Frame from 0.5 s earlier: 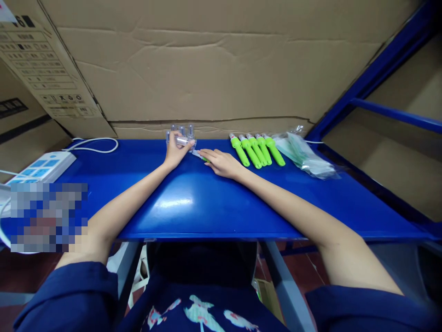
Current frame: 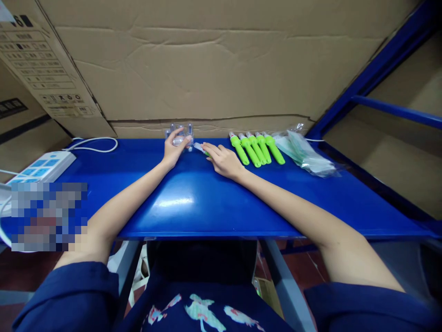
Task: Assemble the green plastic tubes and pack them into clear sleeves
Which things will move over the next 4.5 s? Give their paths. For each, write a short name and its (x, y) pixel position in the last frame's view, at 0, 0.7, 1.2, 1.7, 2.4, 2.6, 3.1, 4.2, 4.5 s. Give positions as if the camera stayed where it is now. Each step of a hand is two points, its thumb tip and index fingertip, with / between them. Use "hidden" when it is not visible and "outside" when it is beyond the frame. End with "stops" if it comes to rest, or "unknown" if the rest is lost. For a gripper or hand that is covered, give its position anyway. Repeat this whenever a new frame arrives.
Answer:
clear plastic cap: (180, 140) (196, 156) (195, 156) (188, 149) (192, 155) (191, 153) (189, 151) (194, 155) hidden
left hand: (191, 137)/(184, 130) (205, 158)/(204, 152) (206, 159)/(201, 154) (197, 142)/(193, 150) (206, 158)/(198, 152) (205, 153)/(197, 152) (197, 143)/(192, 154) (204, 151)/(197, 157) (202, 149)/(199, 156)
right hand: (209, 157)/(201, 146) (204, 163)/(202, 145) (202, 163)/(201, 144) (219, 149)/(222, 143) (226, 139)/(226, 152) (223, 141)/(224, 141) (222, 153)/(225, 144) (219, 152)/(221, 146) (219, 155)/(223, 154)

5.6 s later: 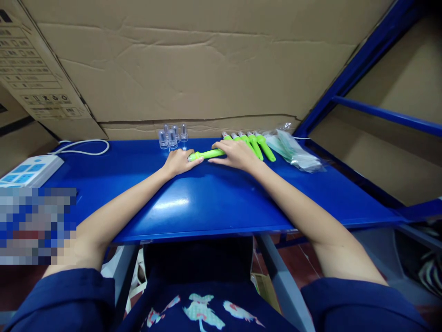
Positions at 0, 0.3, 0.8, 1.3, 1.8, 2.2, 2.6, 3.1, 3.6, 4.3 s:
green plastic tube: (208, 154) (209, 157) (209, 159) (209, 159) (209, 160) (209, 159) (209, 158) (206, 156) (208, 153) (219, 151)
clear plastic cap: hidden hidden hidden hidden (190, 161) hidden hidden hidden (188, 145) (221, 135)
left hand: (203, 159)/(194, 156) (200, 154)/(192, 160) (201, 156)/(192, 158) (205, 160)/(192, 159) (205, 165)/(192, 159) (204, 164)/(193, 156) (204, 162)/(194, 157) (203, 160)/(193, 153) (198, 153)/(192, 146) (177, 143)/(175, 127)
right hand: (208, 159)/(213, 152) (207, 161)/(214, 159) (207, 162)/(215, 161) (208, 162)/(214, 162) (209, 163)/(213, 162) (209, 162)/(214, 162) (208, 160)/(214, 163) (212, 163)/(209, 154) (215, 158)/(215, 152) (215, 156)/(212, 148)

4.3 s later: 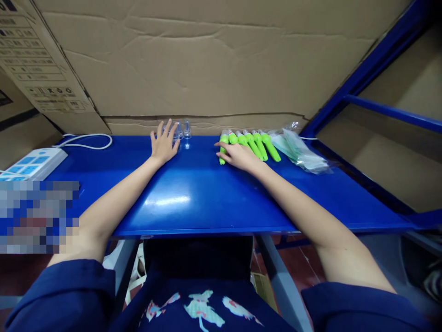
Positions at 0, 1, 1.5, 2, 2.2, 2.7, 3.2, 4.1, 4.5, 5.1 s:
green plastic tube: (235, 141) (237, 147) (234, 148) (232, 150) (232, 151) (232, 157) (231, 160) (211, 162) (213, 160) (203, 144)
clear plastic cap: hidden hidden hidden hidden hidden hidden (186, 144) (189, 141) (195, 144) (174, 135)
left hand: (180, 139)/(178, 123) (183, 140)/(182, 133) (184, 141)/(183, 134) (184, 142)/(184, 134) (184, 142)/(183, 134) (186, 146)/(187, 136) (189, 152)/(191, 137) (199, 141)/(191, 135) (210, 153)/(197, 137) (188, 134)/(172, 128)
right hand: (218, 154)/(216, 146) (230, 144)/(230, 140) (234, 146)/(234, 145) (231, 147)/(229, 134) (231, 147)/(228, 135) (226, 153)/(224, 140) (227, 153)/(225, 142) (205, 164)/(197, 150) (205, 160)/(203, 144) (212, 153)/(211, 143)

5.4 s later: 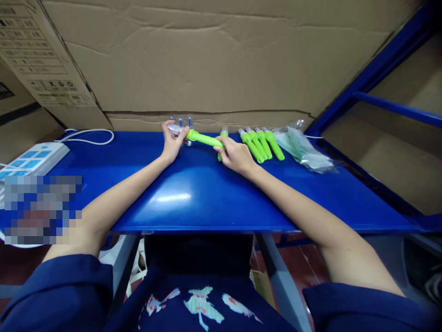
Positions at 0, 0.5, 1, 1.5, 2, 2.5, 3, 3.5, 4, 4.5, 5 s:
clear plastic cap: (176, 130) (179, 131) (182, 132) (182, 133) (187, 130) (184, 134) (188, 144) (187, 144) (185, 146) hidden hidden
left hand: (187, 128)/(174, 123) (192, 130)/(176, 122) (193, 131)/(180, 125) (193, 129)/(181, 126) (200, 133)/(185, 118) (197, 137)/(187, 131) (199, 154)/(197, 136) (200, 146)/(196, 140) (198, 151)/(191, 142) (196, 153)/(186, 146) (194, 149)/(184, 146)
right hand: (215, 147)/(214, 140) (219, 136)/(218, 141) (216, 147)/(212, 138) (215, 149)/(213, 139) (222, 137)/(223, 153) (212, 148)/(224, 141) (213, 144)/(221, 152) (215, 139)/(222, 134) (219, 148)/(220, 141) (219, 151)/(218, 147) (218, 153)/(216, 145)

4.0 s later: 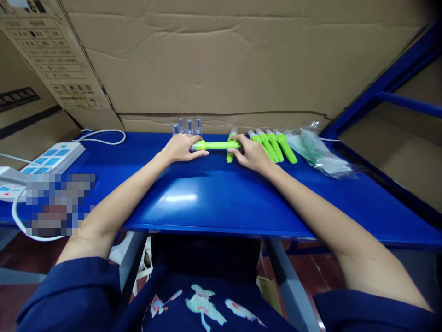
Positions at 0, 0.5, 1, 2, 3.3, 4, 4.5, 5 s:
green plastic tube: (218, 146) (216, 149) (215, 148) (213, 151) (218, 150) (220, 153) (239, 125) (252, 131)
clear plastic cap: (194, 147) hidden hidden hidden hidden hidden (213, 117) (237, 125)
left hand: (206, 152)/(200, 143) (204, 154)/(194, 147) (203, 150)/(192, 147) (205, 155)/(195, 150) (206, 144)/(197, 148) (209, 149)/(199, 150) (191, 128)/(192, 121) (199, 134)/(196, 131)
right hand: (228, 149)/(229, 142) (228, 152)/(227, 149) (227, 154)/(225, 147) (228, 153)/(229, 154) (226, 151)/(224, 152) (227, 153)/(234, 161) (248, 129)/(249, 134) (258, 132)/(264, 138)

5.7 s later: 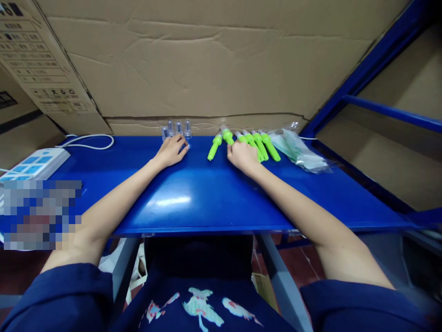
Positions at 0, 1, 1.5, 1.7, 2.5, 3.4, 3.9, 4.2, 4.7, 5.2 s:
green plastic tube: (215, 147) (204, 149) stops
green plastic tube: (230, 141) (215, 148) stops
green plastic tube: (245, 143) (245, 143) (246, 145) (246, 145) (237, 148) (217, 153) (215, 156) (214, 156) (207, 145) (212, 146)
clear plastic cap: (220, 133) (204, 134) stops
clear plastic cap: (224, 128) (211, 133) stops
clear plastic cap: (165, 135) (165, 135) (166, 136) (166, 136) (170, 138) (179, 133) (197, 145) (197, 143) (180, 135) (184, 134)
left hand: (188, 148)/(188, 146) (201, 161)/(208, 153) (170, 138)/(169, 123) (170, 137)/(168, 126) (174, 144)/(171, 129) (189, 138)/(177, 126) (209, 155)/(199, 135) (209, 156)/(198, 132) (191, 138)/(178, 129) (195, 142)/(184, 127)
right hand: (229, 145)/(234, 147) (212, 156)/(213, 148) (241, 141)/(245, 134) (241, 144)/(244, 135) (230, 150)/(231, 139) (213, 156)/(208, 145) (206, 161)/(205, 133) (204, 162)/(206, 131) (214, 153)/(211, 144) (216, 139)/(219, 152)

